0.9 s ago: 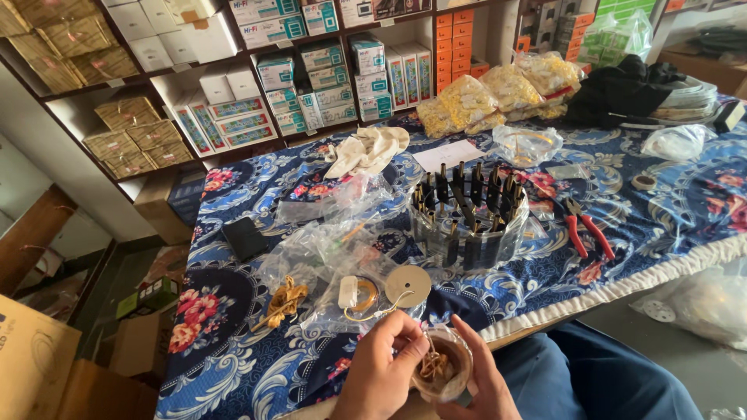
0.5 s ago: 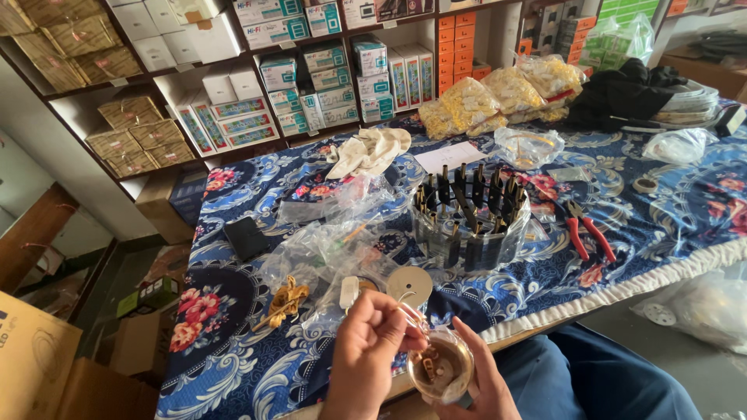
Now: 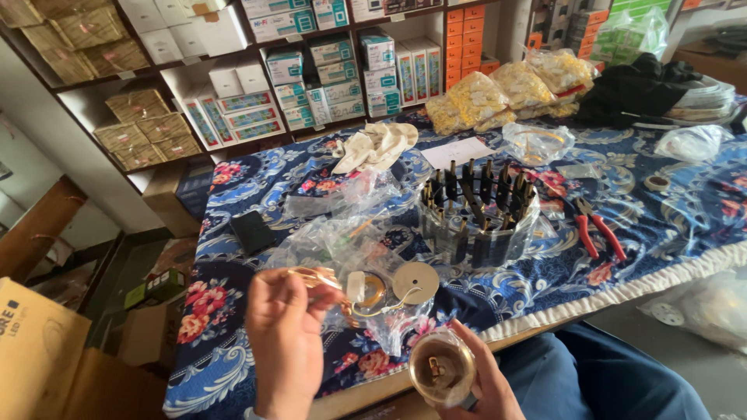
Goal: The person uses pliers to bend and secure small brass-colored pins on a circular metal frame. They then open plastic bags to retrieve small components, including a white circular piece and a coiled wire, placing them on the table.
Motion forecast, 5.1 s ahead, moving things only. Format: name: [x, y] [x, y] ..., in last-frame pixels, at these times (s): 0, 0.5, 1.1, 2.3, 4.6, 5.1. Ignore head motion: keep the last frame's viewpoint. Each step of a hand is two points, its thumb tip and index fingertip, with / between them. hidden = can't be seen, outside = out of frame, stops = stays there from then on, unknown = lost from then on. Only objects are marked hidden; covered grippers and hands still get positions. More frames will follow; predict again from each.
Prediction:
small clear plastic cup: [442, 369] [443, 364] [438, 371] [313, 320] hidden hidden
brass-colored chain: [322, 283] [292, 295] [307, 304] hidden hidden hidden
left hand: [293, 280]/[293, 275] [279, 278]/[280, 279] [381, 334]/[374, 318] [305, 321]/[293, 313] [427, 227]/[403, 211] [430, 221]/[403, 205]
right hand: [438, 400]/[456, 323] [435, 396]/[458, 324] [435, 405]/[455, 327] [431, 321]/[415, 303] unknown

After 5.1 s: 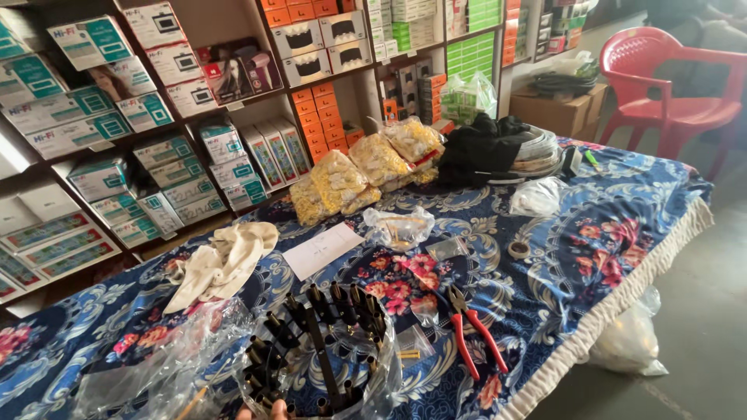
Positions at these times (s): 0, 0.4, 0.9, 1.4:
black circular metal frame: [319, 354] [319, 354] [322, 349] [364, 312]
left hand: [287, 373]/[251, 357] [284, 367]/[245, 351] [293, 351]/[253, 342] [354, 337]/[312, 322]
right hand: [419, 414]/[420, 371] [424, 384]/[431, 339] [381, 398]/[397, 323] [437, 363]/[447, 291]

